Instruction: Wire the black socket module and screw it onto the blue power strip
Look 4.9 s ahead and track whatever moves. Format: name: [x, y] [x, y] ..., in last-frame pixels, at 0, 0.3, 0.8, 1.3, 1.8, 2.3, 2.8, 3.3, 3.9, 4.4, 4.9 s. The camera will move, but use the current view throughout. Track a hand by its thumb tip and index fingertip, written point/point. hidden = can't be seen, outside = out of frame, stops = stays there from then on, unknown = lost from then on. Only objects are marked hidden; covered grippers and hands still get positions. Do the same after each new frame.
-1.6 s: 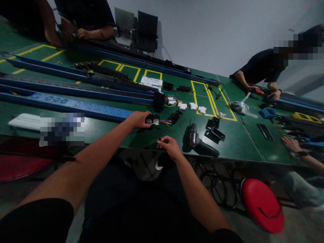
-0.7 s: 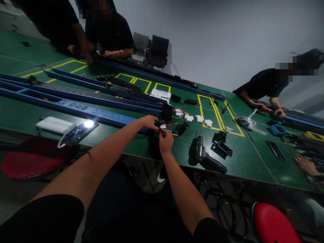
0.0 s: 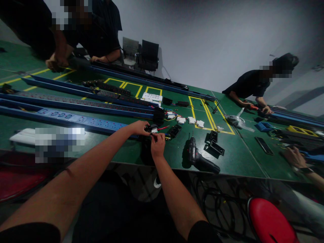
black socket module with white back and red wire: [151, 129] [152, 129] [152, 130] [152, 130] [148, 132] [149, 131] [148, 134] [146, 137] [150, 137] [151, 135] [149, 132]
left hand: [149, 134]/[150, 126] [149, 134]/[150, 126] [149, 136]/[149, 126] [149, 137]/[149, 127] [150, 138]/[148, 128] [149, 137]/[148, 128] [147, 141]/[151, 131] [145, 143]/[149, 132] [149, 141]/[153, 131] [150, 140]/[151, 129] [150, 137]/[150, 128]
right hand: [153, 135]/[153, 133] [154, 134]/[153, 134] [152, 134]/[158, 135] [154, 135]/[156, 135] [151, 137]/[151, 136] [151, 137]/[151, 136] [149, 142]/[148, 141] [151, 145]/[148, 143] [154, 144]/[152, 141] [155, 142]/[153, 138] [153, 139]/[152, 135]

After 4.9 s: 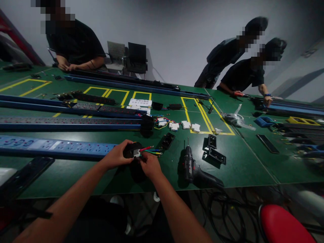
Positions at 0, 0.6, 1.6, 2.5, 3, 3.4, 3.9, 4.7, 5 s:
black plastic end housing: [166, 142] [166, 142] [172, 137] stops
right hand: [138, 158]/[137, 153] [138, 157]/[137, 155] [162, 140]/[162, 142] [170, 129]/[166, 127] [170, 128]/[170, 127] [169, 127]/[167, 125] [169, 135]/[170, 133] [172, 152]/[167, 145] [175, 150]/[171, 146]

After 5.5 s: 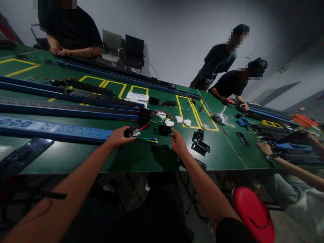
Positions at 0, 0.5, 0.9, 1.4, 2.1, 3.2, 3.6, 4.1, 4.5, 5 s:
right hand: [172, 136]/[169, 132] [172, 137]/[170, 133] [169, 140]/[167, 139] [158, 139]/[157, 137] [151, 142]/[149, 141] [140, 139]/[140, 138] [135, 140]/[137, 139] [131, 139]/[133, 138] [131, 138]/[133, 138] [131, 139]/[137, 137]

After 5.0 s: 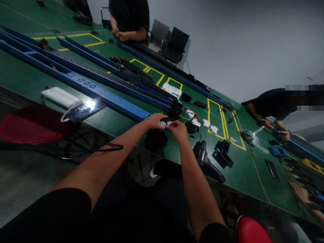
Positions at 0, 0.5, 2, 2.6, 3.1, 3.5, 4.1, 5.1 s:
black cordless drill: [207, 162] [207, 162] [174, 163] [172, 161] [173, 161] [172, 160] [174, 158] [184, 166]
right hand: [166, 126]/[171, 126] [169, 126]/[171, 127] [177, 166]/[175, 158] [176, 164]/[174, 156] [176, 164]/[174, 155] [176, 163]/[174, 155] [174, 163]/[174, 162] [185, 171]/[183, 164]

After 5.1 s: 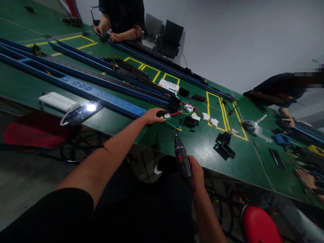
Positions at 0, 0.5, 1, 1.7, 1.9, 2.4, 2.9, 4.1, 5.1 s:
black cordless drill: [183, 159] [191, 157] [200, 154] stops

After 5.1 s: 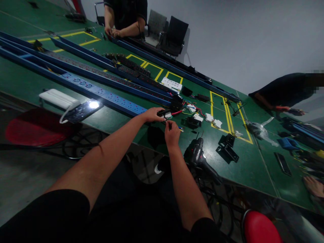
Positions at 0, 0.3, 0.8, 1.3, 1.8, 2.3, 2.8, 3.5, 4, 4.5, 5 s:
black cordless drill: [202, 160] [202, 160] [202, 160] [202, 160] [202, 160] [202, 160] [198, 154] [177, 159] [177, 156] stops
right hand: [167, 122]/[166, 122] [167, 123]/[165, 122] [167, 122]/[167, 121] [167, 121]/[167, 121] [167, 121]/[168, 121] [167, 121]/[167, 121] [202, 166]/[205, 151] [177, 162]/[177, 161] [174, 161]/[176, 159] stops

